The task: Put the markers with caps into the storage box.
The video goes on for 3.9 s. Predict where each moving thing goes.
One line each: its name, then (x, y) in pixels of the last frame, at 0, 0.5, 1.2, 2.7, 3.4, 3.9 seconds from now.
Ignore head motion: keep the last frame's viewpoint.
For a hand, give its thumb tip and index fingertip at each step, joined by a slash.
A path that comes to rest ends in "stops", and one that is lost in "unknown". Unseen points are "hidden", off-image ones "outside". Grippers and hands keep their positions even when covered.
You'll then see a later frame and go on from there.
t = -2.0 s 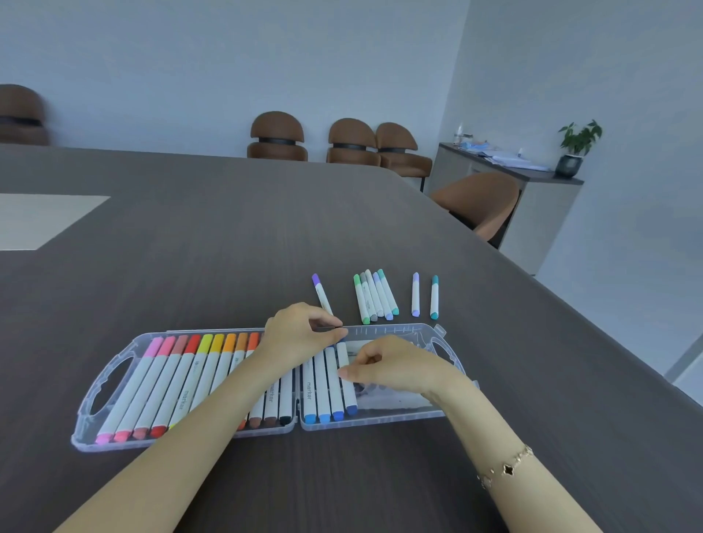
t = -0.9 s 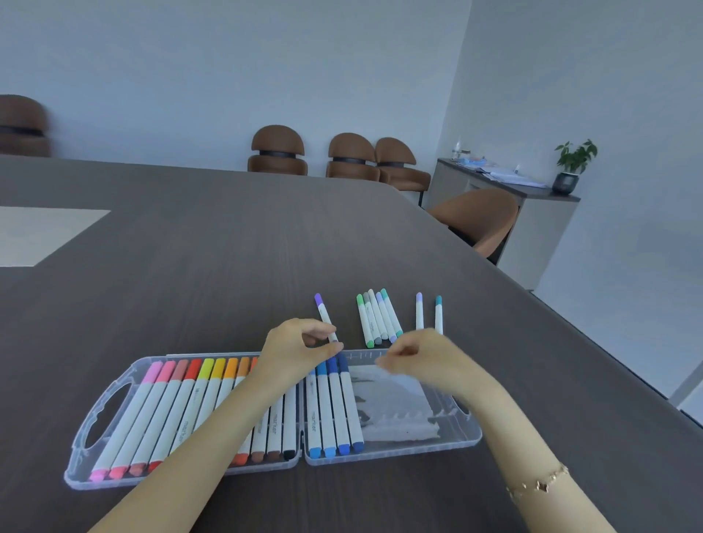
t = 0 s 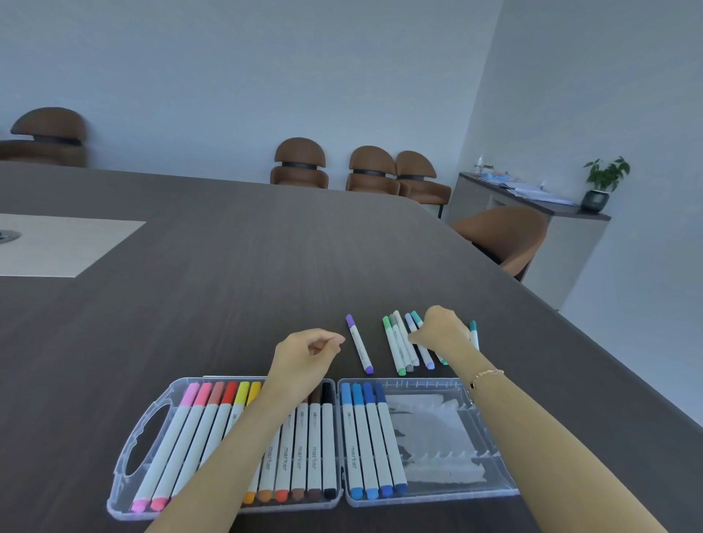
periwinkle-capped marker: (420, 342) (401, 390) (406, 442) stops
lavender-capped marker: (457, 343) (457, 343) (457, 343) (409, 372) (416, 426) (416, 442)
left hand: (334, 336)/(343, 334) (352, 343)/(359, 337) (402, 385)/(392, 378) (380, 336)/(380, 323) (430, 377)/(421, 370) (416, 389)/(411, 373)
right hand: (413, 329)/(425, 330) (398, 377)/(409, 393) (396, 415)/(402, 432) (412, 363)/(431, 384) (416, 414)/(425, 437) (407, 426)/(430, 443)

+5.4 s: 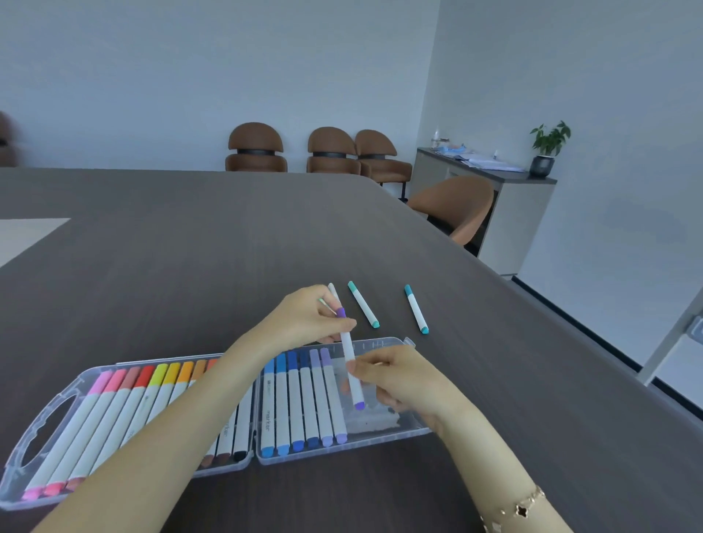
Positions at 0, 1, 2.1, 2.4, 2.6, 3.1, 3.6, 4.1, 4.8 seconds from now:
purple-capped marker: (350, 359) (347, 399) stops
light green-capped marker: (322, 311) (322, 311) (326, 317) (334, 305) (359, 319) (357, 363) (361, 399) stops
left hand: (356, 320)/(344, 313) (347, 352)/(341, 341) (331, 314)/(324, 309) (338, 301)/(335, 304) (360, 313)/(361, 318) (358, 328)/(355, 321) (357, 352)/(352, 346) (358, 352)/(350, 344) (321, 303)/(324, 312)
right hand: (348, 360)/(344, 376) (331, 399)/(362, 402) (351, 357)/(367, 372) (364, 333)/(367, 351) (365, 324)/(361, 336) (359, 378)/(362, 393) (355, 393)/(365, 407) (353, 382)/(364, 395) (371, 305)/(380, 317)

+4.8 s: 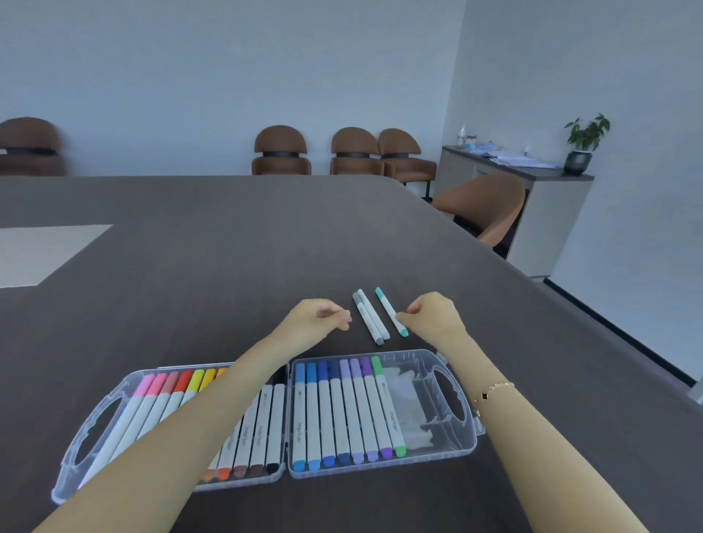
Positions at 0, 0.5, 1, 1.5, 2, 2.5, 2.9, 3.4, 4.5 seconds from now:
turquoise-capped marker: (392, 312) (382, 301) (397, 398) (401, 407) stops
dark teal-capped marker: (447, 318) (447, 318) (447, 318) (447, 318) (446, 317) (404, 321) (411, 402) (413, 406) (412, 411)
left hand: (350, 312)/(353, 320) (364, 274)/(357, 272) (406, 353)/(393, 344) (405, 363)/(389, 351) (369, 305)/(372, 311) (391, 286)/(390, 282) (410, 349)/(407, 351) (413, 358)/(403, 354) (309, 304)/(317, 304)
right hand: (399, 313)/(409, 326) (388, 308)/(397, 319) (389, 409)/(413, 420) (395, 416)/(412, 421) (443, 325)/(461, 334) (415, 331)/(407, 337) (405, 396)/(422, 408) (403, 404)/(415, 402) (379, 313)/(388, 309)

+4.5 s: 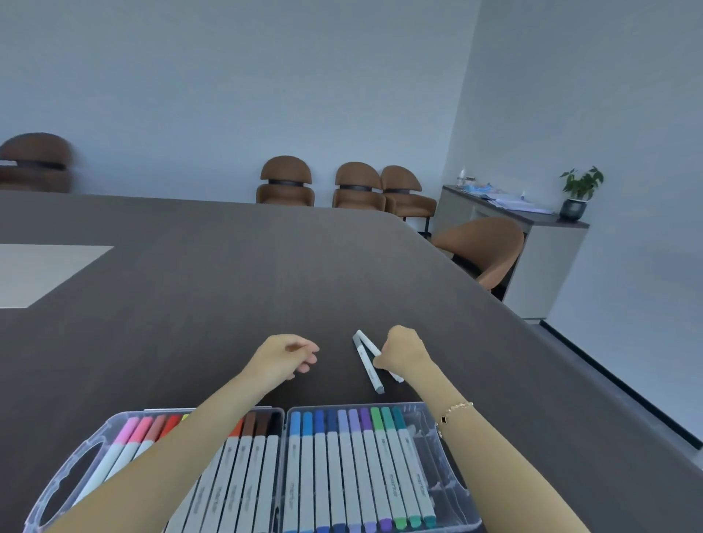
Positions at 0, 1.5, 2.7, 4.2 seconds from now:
pale gray-capped marker: (378, 354) (446, 490) (437, 472) (437, 472)
gray-capped marker: (368, 365) (368, 365) (384, 371) (502, 532)
left hand: (309, 346)/(317, 346) (432, 427)/(425, 411) (374, 347)/(368, 348) (438, 417)/(422, 412)
right hand: (379, 357)/(390, 355) (424, 475)/(429, 473) (445, 414)/(446, 433) (439, 467)/(429, 441)

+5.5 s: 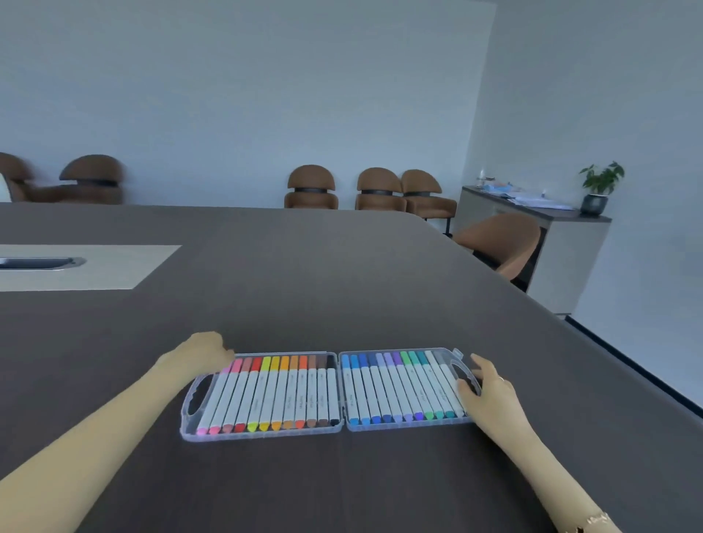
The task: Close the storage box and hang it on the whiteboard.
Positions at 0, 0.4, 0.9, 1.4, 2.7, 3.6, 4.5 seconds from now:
clear plastic marker storage box: (341, 391) (339, 385) (347, 329) (350, 321) (356, 307) outside outside
left hand: (229, 349)/(217, 367) (224, 323)/(228, 329) (281, 238)/(313, 239) (316, 225)/(321, 260) (337, 279)/(327, 238) outside outside
right hand: (460, 381)/(471, 356) (463, 330)/(464, 318) (387, 230)/(358, 242) (368, 284)/(371, 269) (375, 292)/(388, 263) outside outside

